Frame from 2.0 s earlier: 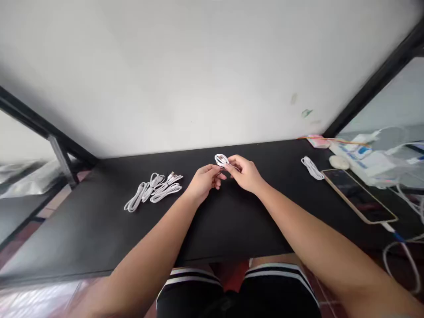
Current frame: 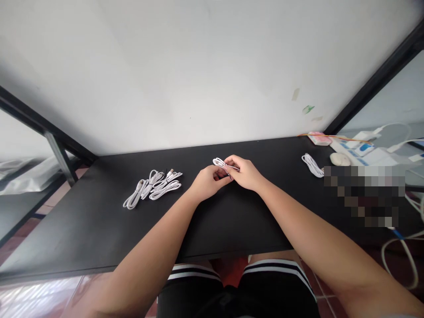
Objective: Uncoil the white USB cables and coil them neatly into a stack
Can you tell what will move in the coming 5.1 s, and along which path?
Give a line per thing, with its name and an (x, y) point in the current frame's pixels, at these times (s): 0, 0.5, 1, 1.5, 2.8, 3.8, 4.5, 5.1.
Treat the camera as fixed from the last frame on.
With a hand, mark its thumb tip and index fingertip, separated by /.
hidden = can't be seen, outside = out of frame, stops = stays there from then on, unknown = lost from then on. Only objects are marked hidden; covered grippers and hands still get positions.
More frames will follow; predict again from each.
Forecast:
right hand: (224, 167)/(223, 167) (225, 170)/(222, 170) (224, 170)/(223, 171) (225, 173)/(223, 173) (226, 167)/(223, 164) (226, 170)/(224, 168) (228, 165)/(230, 161) (226, 172)/(225, 169)

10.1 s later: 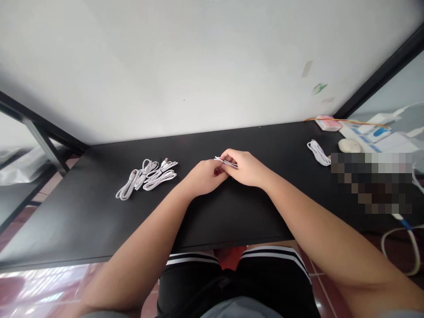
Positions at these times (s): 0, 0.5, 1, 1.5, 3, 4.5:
white USB cable: (225, 162) (226, 162) (225, 164) (225, 165) (221, 156) (216, 155)
left hand: (228, 173)/(223, 178) (226, 173)/(223, 178) (225, 175)/(223, 179) (223, 176)/(224, 178) (224, 151)/(223, 161) (222, 150)/(219, 159)
right hand: (224, 167)/(221, 164) (226, 167)/(222, 165) (224, 169)/(221, 166) (226, 172)/(221, 166) (221, 157)/(224, 152) (220, 161)/(220, 162)

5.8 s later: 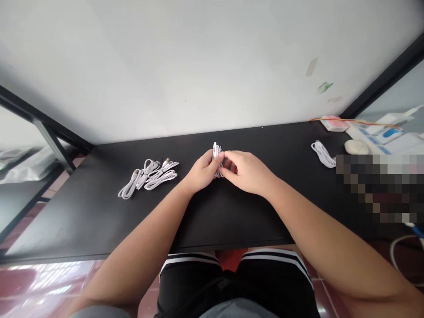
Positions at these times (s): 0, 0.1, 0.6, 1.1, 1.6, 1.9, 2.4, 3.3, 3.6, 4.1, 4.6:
left hand: (225, 153)/(223, 163) (224, 153)/(222, 163) (225, 153)/(222, 167) (221, 148)/(217, 165) (221, 148)/(218, 162) (220, 147)/(217, 161) (218, 147)/(216, 162) (214, 144)/(218, 163) (213, 145)/(220, 163) (213, 144)/(218, 161) (222, 151)/(218, 162)
right hand: (222, 169)/(224, 169) (222, 172)/(224, 169) (218, 187)/(221, 179) (217, 171)/(219, 173) (219, 166)/(221, 171) (217, 165)/(220, 170) (218, 163)/(219, 167) (215, 165)/(220, 173) (214, 169)/(218, 175) (214, 168)/(218, 172) (216, 165)/(221, 169)

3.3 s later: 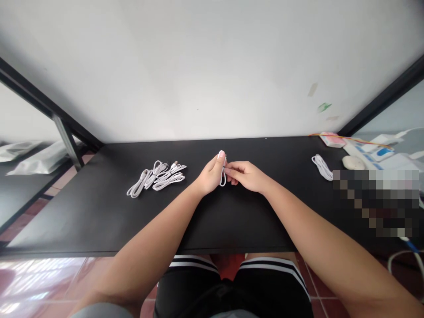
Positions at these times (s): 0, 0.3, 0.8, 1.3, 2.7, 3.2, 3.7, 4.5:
white USB cable: (223, 170) (223, 169) (223, 168) (223, 168) (216, 162) (205, 159) (214, 167) (216, 175)
black twist tie: (225, 168) (225, 169) (224, 169) hidden (224, 177) (223, 177) hidden hidden
left hand: (225, 151)/(226, 169) (224, 152)/(227, 169) (224, 151)/(226, 167) (231, 158)/(226, 168) (223, 155)/(217, 165) (209, 149)/(208, 150) (229, 156)/(225, 163) (226, 160)/(226, 166)
right hand: (224, 170)/(227, 179) (222, 174)/(225, 181) (222, 174)/(225, 178) (225, 170)/(228, 175) (224, 181)/(225, 179) (224, 179)/(225, 178) (228, 167)/(228, 166) (229, 165)/(224, 163)

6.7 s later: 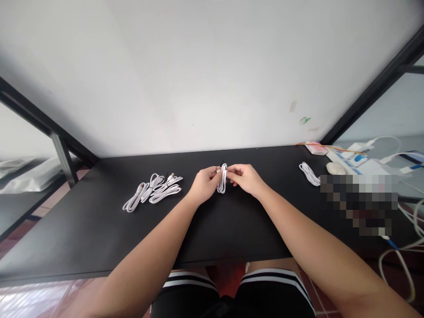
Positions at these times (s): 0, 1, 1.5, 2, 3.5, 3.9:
white USB cable: (223, 178) (223, 167) (218, 184) (209, 215) (235, 198) (227, 191)
left hand: (227, 172)/(225, 178) (133, 143)/(147, 146) unknown
right hand: (223, 175)/(223, 174) (306, 135)/(291, 140) unknown

